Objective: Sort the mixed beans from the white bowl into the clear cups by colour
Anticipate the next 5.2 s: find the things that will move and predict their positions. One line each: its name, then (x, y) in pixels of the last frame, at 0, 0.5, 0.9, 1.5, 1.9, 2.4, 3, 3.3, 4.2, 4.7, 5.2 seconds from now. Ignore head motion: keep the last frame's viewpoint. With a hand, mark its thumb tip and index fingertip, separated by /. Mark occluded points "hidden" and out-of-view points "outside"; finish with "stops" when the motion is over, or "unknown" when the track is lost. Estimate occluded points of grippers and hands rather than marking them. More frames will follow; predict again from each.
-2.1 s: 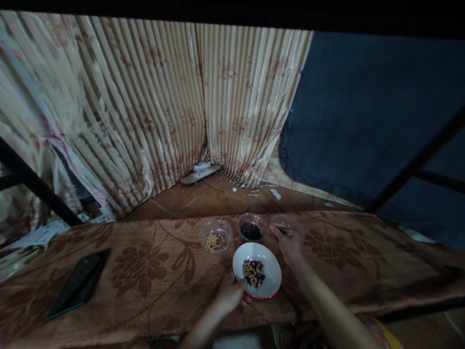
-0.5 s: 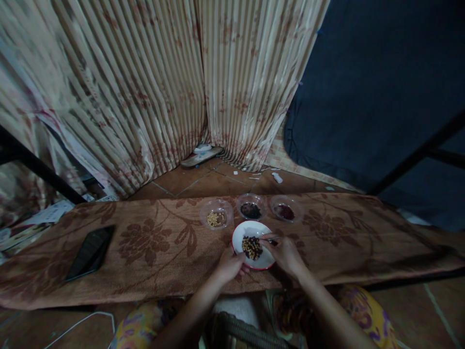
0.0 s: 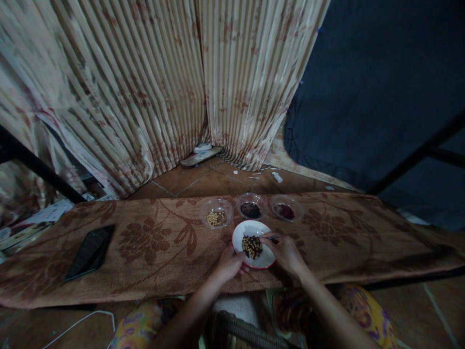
pair of metal chopsticks: (274, 240) (275, 241) (276, 241) (275, 241) (275, 241) (276, 242) (275, 243) (276, 242) (280, 216) (272, 246) (268, 248)
right hand: (264, 240)/(260, 238) (265, 241)/(262, 238) (266, 241)/(264, 240) (264, 240)/(262, 240) (265, 241)/(262, 239) (266, 242)/(263, 239) (265, 243)/(262, 240) (266, 243)/(262, 241) (267, 213)/(266, 213) (260, 249)/(257, 248) (257, 250)/(255, 254)

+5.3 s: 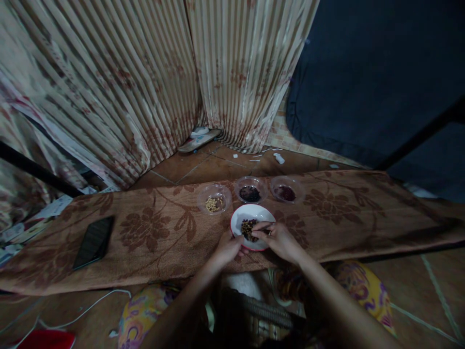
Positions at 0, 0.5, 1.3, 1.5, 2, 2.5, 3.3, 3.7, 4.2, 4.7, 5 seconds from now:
pair of metal chopsticks: (266, 231) (270, 225) (272, 222) (269, 224) (265, 227) (264, 226) (273, 217) (275, 189) (265, 226) stops
right hand: (254, 233)/(253, 237) (258, 226)/(256, 227) (260, 223)/(258, 223) (256, 227)/(255, 228) (253, 228)/(251, 229) (252, 229)/(249, 230) (261, 217)/(258, 219) (263, 189)/(262, 191) (253, 229)/(250, 228) stops

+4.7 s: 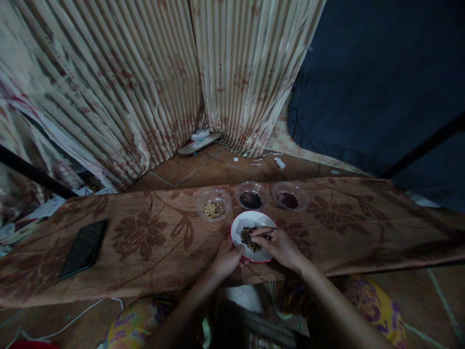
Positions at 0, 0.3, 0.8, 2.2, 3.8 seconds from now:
pair of metal chopsticks: (266, 237) (266, 236) (265, 235) (278, 211) (353, 256)
right hand: (253, 239)/(249, 237) (252, 239)/(248, 238) (253, 239)/(248, 237) (264, 211)/(261, 214) (308, 256)/(304, 246)

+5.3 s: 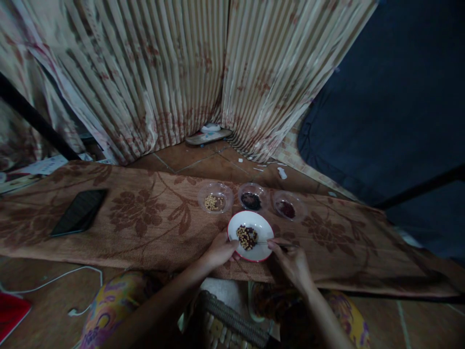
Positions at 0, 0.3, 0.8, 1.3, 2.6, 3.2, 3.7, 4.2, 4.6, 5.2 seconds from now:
pair of metal chopsticks: (282, 245) (294, 241) (317, 211) (286, 249) (281, 249) (281, 250) (322, 216) (300, 234) (281, 249) (279, 250)
right hand: (269, 244)/(268, 242) (282, 235)/(280, 235) (308, 203)/(306, 206) (275, 245)/(273, 243) (270, 247)/(268, 244) (272, 246)/(269, 245) (314, 211)/(311, 214) unknown

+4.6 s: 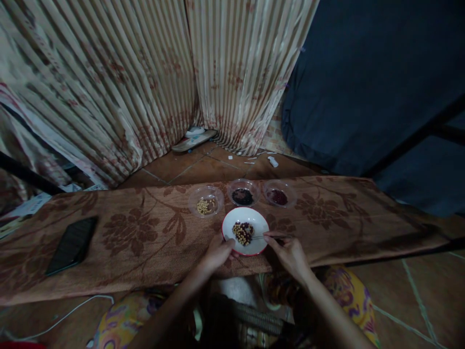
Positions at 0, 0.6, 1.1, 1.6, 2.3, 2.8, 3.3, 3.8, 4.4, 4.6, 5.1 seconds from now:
pair of metal chopsticks: (276, 238) (274, 239) (274, 240) (290, 225) (275, 242) (278, 232) (258, 224) (276, 224) (274, 231) stops
right hand: (266, 237)/(264, 236) (263, 240)/(261, 237) (263, 239)/(262, 240) (278, 225)/(275, 223) (264, 243)/(260, 242) (268, 232)/(267, 231) (249, 225)/(246, 224) (266, 226)/(263, 223) (264, 232)/(262, 230) stops

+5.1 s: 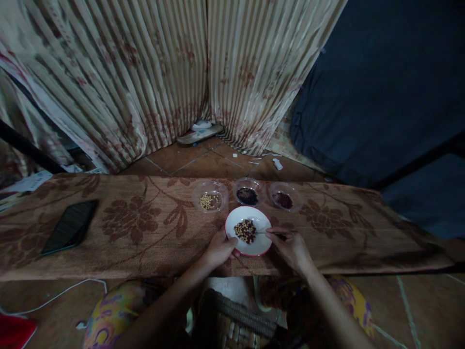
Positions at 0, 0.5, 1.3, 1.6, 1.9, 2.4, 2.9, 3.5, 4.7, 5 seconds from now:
pair of metal chopsticks: (278, 235) (279, 235) (281, 234) (269, 208) (243, 197) (282, 233) (278, 230) (279, 230) (275, 225) (273, 224)
right hand: (268, 234)/(266, 232) (269, 234)/(267, 232) (270, 233)/(268, 232) (254, 208)/(253, 206) (232, 197)/(231, 196) (273, 232)/(272, 229) (267, 230)/(266, 228) (269, 229)/(268, 228) (265, 225)/(264, 222) (263, 224)/(262, 221)

